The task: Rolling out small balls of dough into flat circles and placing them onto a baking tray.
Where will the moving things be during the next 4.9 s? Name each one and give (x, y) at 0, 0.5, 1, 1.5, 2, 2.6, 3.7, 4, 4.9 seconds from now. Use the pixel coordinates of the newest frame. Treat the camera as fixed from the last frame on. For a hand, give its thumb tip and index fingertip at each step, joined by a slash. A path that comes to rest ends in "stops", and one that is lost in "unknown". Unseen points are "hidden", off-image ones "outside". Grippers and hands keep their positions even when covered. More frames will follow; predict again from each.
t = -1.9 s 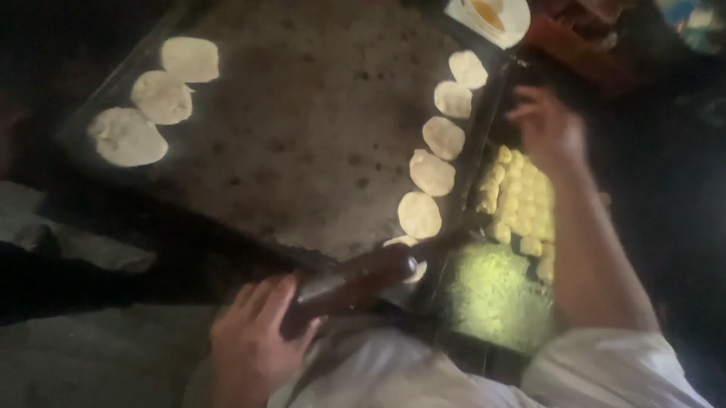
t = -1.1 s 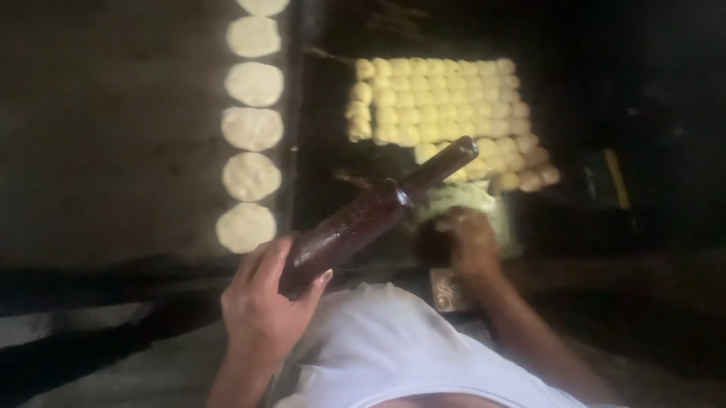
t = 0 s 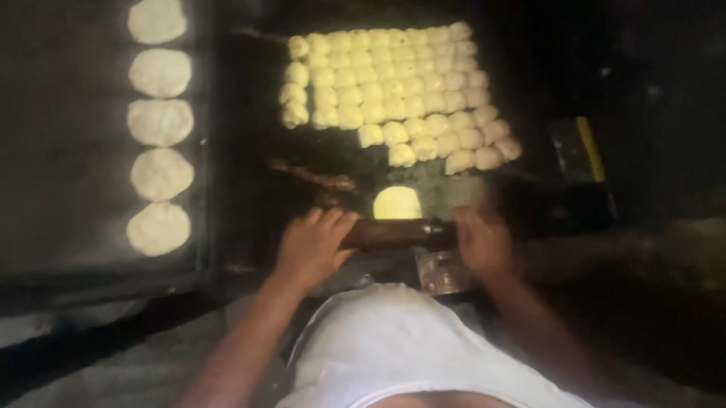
dark wooden rolling pin: (380, 235) (295, 292) (173, 371) (173, 362) (230, 301) (337, 215) (361, 275) (273, 306) (150, 355)
piece of dough: (397, 205) (393, 215) (60, 249) (100, 270) stops
piece of dough: (400, 155) (400, 155) (400, 155) (400, 155) (420, 158) (407, 205) (411, 209) (407, 209) (108, 227)
left hand: (349, 252)/(349, 208) (259, 332)/(252, 277) (156, 394)/(96, 365) (160, 393)/(99, 365) (207, 340)/(162, 302) (320, 249)/(292, 213) (332, 293)/(345, 248) (260, 339)/(219, 292) (152, 397)/(90, 366)
right hand: (461, 216)/(459, 208) (404, 211)/(401, 203) (114, 252)/(101, 268) (186, 274)/(153, 278) (419, 172)/(413, 156) (394, 252)/(401, 206) (431, 202)/(428, 186) (410, 196)/(407, 194) (161, 236)/(117, 217)

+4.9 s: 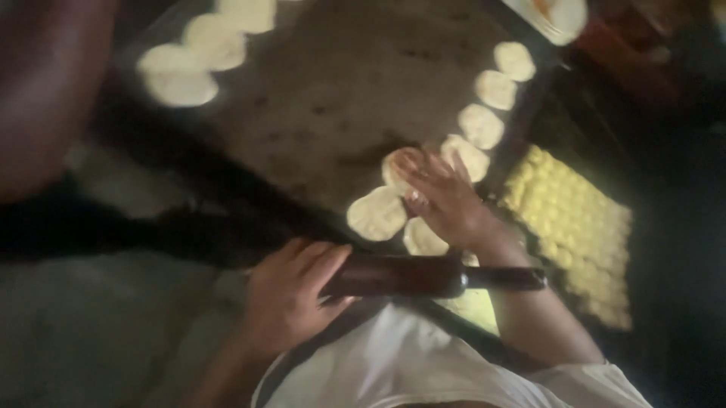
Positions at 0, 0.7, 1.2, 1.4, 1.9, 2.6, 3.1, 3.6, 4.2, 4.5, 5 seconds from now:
dark wooden rolling pin: (388, 275) (491, 292) (532, 284) (519, 307) (512, 311) (471, 303) (401, 291) (403, 280) (546, 311) (548, 278) (535, 272)
piece of dough: (403, 169) (434, 165) stops
piece of dough: hidden (585, 289) (540, 308) (543, 309) (552, 309) (522, 291) (450, 135) stops
piece of dough: (566, 254) (566, 254) (566, 254) (566, 254) (566, 254) (566, 254) hidden hidden hidden (548, 310) (540, 303)
left hand: (352, 304)/(348, 251) (448, 300)/(466, 256) (496, 292)/(512, 256) (495, 307)/(513, 274) (498, 315)/(520, 283) (427, 307)/(448, 263) (361, 311)/(359, 259) (369, 303)/(364, 254) (507, 326)/(523, 280) (517, 289)/(528, 253) (533, 267)/(526, 239)
right hand: (411, 197)/(398, 164) (580, 300)/(592, 282) (501, 326)/(521, 300) (580, 355)/(578, 346) (574, 347)/(573, 343) (536, 288)/(536, 279) (470, 156)/(460, 125) (526, 219)/(535, 199) (547, 315)/(562, 308) (512, 328)/(544, 299) (593, 300)/(597, 297)

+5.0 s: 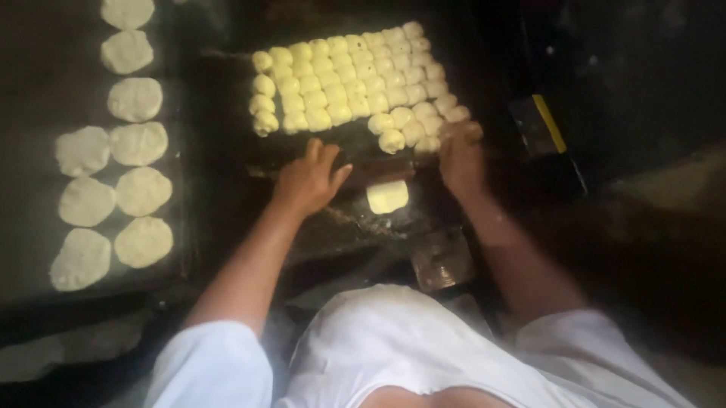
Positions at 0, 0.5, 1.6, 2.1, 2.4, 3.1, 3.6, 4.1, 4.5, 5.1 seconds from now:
dark wooden rolling pin: (369, 170) (343, 252) (173, 344) (242, 278) (331, 247) (373, 193) (355, 261) (201, 356) (133, 390) (168, 357)
piece of dough: (387, 196) (388, 209) (54, 138) stops
piece of dough: (391, 141) (391, 141) hidden (431, 154) (426, 212) (395, 215) (401, 215) (239, 186) (74, 67) (33, 98)
left hand: (349, 175)/(332, 152) (318, 270)/(333, 233) (151, 399)/(98, 374) (226, 316)/(176, 289) (310, 286)/(279, 246) (353, 184)/(340, 170) (339, 273)/(355, 242) (192, 391)/(142, 356) outside/(76, 394) (159, 407)/(106, 387)
right hand: (441, 143)/(443, 138) (399, 196)/(397, 179) (270, 150)/(265, 156) (430, 158)/(427, 144) (406, 234)/(417, 196) (452, 164)/(453, 163) (417, 207)/(418, 187) (270, 150)/(269, 144) (123, 68)/(98, 61) (227, 109)/(232, 108)

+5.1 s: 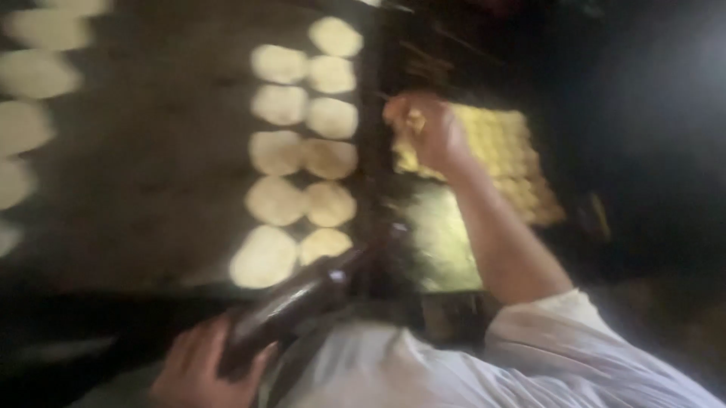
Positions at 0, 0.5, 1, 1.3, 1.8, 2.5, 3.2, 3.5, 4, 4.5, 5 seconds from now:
dark wooden rolling pin: (284, 308) (357, 271) (442, 243) (456, 259) (455, 260) (318, 290) (258, 296) (266, 282) (437, 249) (417, 252) (443, 266)
piece of dough: hidden (510, 192) (508, 253) (525, 248) (525, 248) (418, 219) (299, 33) stops
piece of dough: (571, 216) (571, 216) (571, 216) (571, 216) (571, 216) hidden hidden (494, 219) (480, 241) (468, 260) (465, 250)
left hand: (265, 351)/(233, 317) (342, 304)/(319, 259) (419, 262)/(415, 225) (427, 272)/(434, 234) (433, 272)/(446, 237) (294, 324)/(273, 283) (234, 331)/(201, 300) (244, 321)/(215, 284) (409, 277)/(406, 233) (405, 269)/(403, 232) (428, 279)/(420, 240)
right hand: (396, 116)/(396, 117) (505, 200)/(504, 187) (458, 293)/(470, 255) (533, 274)/(532, 267) (523, 273)/(519, 264) (435, 199)/(433, 192) (429, 110)/(408, 106) (481, 222)/(476, 210) (484, 253)/(491, 235) (468, 286)/(466, 268) (515, 265)/(509, 257)

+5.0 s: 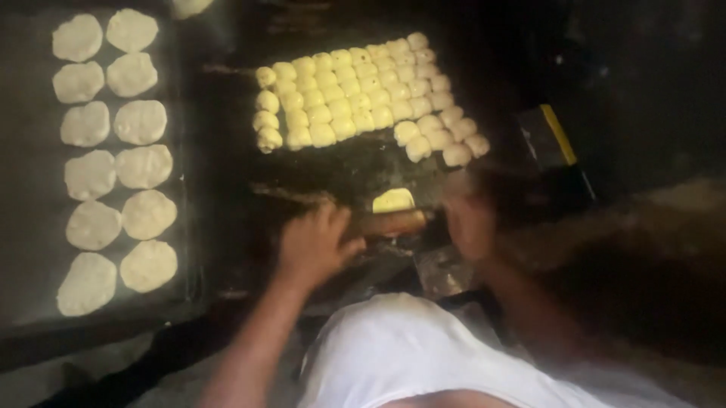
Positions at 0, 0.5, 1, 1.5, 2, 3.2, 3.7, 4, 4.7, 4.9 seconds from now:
dark wooden rolling pin: (374, 226) (325, 300) (147, 391) (128, 406) (169, 360) (355, 241) (375, 240) (350, 282) outside outside
piece of dough: (392, 203) (401, 219) (108, 236) (25, 320) stops
piece of dough: (417, 148) (417, 148) (417, 148) (417, 148) (417, 148) (417, 148) (417, 148) (390, 220) (18, 254) (43, 241)
left hand: (360, 244)/(344, 205) (294, 330)/(291, 277) outside/(69, 400) outside (156, 394)/(104, 375) (336, 265)/(315, 227) (350, 264)/(344, 217) (319, 300)/(334, 262) outside outside
right hand: (451, 203)/(444, 197) (399, 211)/(399, 203) (124, 210)/(96, 194) (98, 294)/(98, 275) (222, 224)/(205, 209) (433, 222)/(433, 211) (453, 218)/(449, 207) (402, 212)/(389, 186) (45, 246)/outside (86, 241)/(11, 241)

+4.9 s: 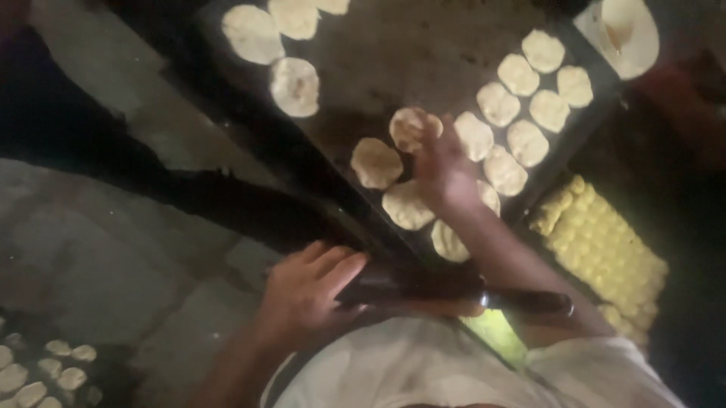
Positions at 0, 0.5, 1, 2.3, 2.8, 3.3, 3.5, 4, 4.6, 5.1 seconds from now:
dark wooden rolling pin: (408, 290) (433, 292) (446, 314) (530, 324) (532, 344) (526, 354) (530, 382) (461, 336) (419, 323) (484, 340)
piece of dough: (413, 129) (418, 151) stops
piece of dough: (609, 308) (609, 308) (613, 332) (610, 371) (632, 384) (632, 384) (605, 382) (511, 276) (445, 135) (445, 135)
left hand: (369, 310)/(363, 256) (388, 312)/(393, 260) (409, 319)/(429, 280) (500, 333)/(506, 292) (506, 344)/(521, 311) (505, 353)/(532, 330) (501, 368)/(538, 357) (413, 333)/(431, 291) (373, 337)/(378, 288) (448, 341)/(472, 304)
right hand: (425, 153)/(407, 113) (449, 185)/(450, 144) (558, 342)/(586, 328) (536, 363)/(574, 337) (594, 380)/(602, 377) (576, 391)/(582, 378) (555, 369)/(569, 347) (524, 273)/(517, 256) (567, 201)/(549, 187) (616, 388)/(629, 368)

